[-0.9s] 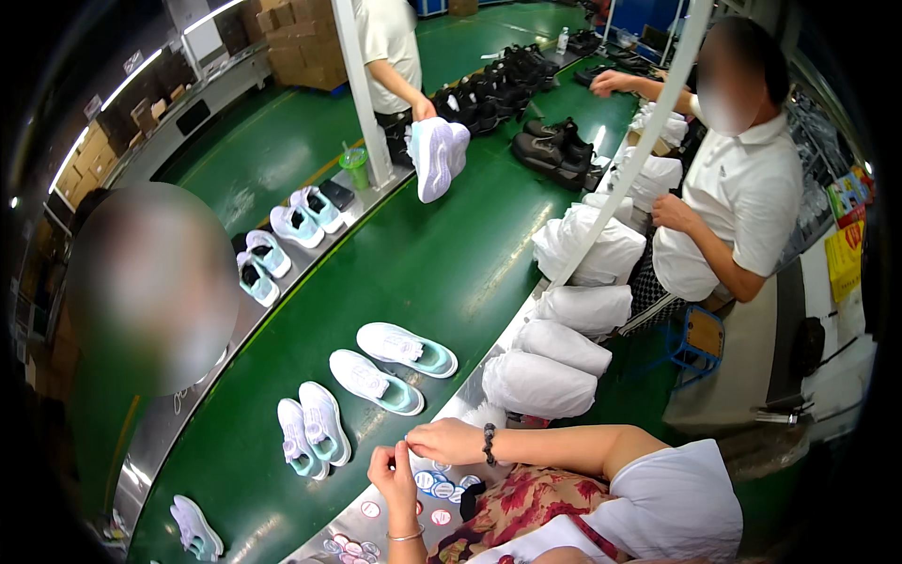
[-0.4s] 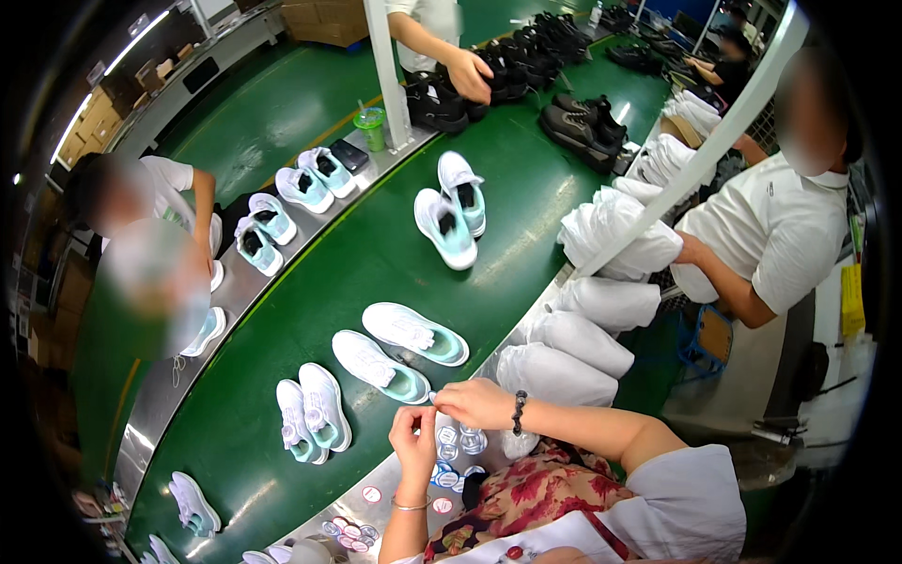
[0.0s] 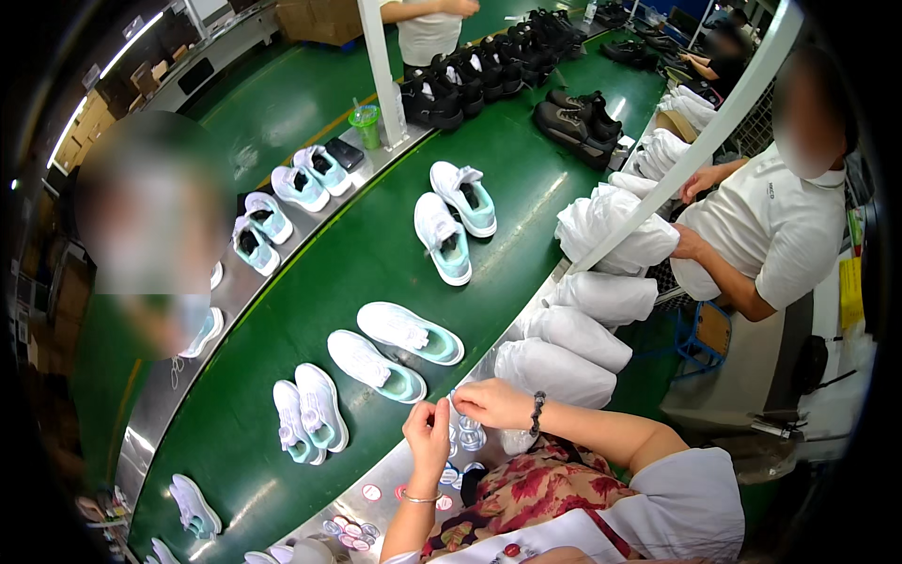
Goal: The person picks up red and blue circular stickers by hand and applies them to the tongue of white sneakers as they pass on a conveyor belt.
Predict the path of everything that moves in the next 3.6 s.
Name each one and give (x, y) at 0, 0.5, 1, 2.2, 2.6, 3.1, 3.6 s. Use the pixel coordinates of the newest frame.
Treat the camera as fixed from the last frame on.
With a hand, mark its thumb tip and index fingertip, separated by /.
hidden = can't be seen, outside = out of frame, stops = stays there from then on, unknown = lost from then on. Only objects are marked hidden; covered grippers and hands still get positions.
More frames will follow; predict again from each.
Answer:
white sneaker with mint lining: (376, 367) (376, 367) (376, 367) (364, 361) (357, 361) (356, 362) (341, 367)
white sneaker with mint lining: (410, 333) (410, 333) (410, 333) (410, 333) (403, 341) (387, 336) (364, 343)
round blue sticker tag: hidden hidden hidden (446, 393) (457, 375) (464, 366) (463, 381)
left hand: (444, 401)/(441, 417) (428, 413)/(427, 419) (398, 421)/(408, 426) (371, 384)/(347, 374) (433, 381)/(411, 369) (427, 372)/(408, 367) (323, 439)/(308, 436)
right hand: (461, 407)/(463, 405) (444, 410)/(446, 407) (429, 419)/(431, 415) (448, 392)/(449, 392) (460, 375)/(461, 375) (467, 366)/(469, 367) (465, 379)/(467, 379)

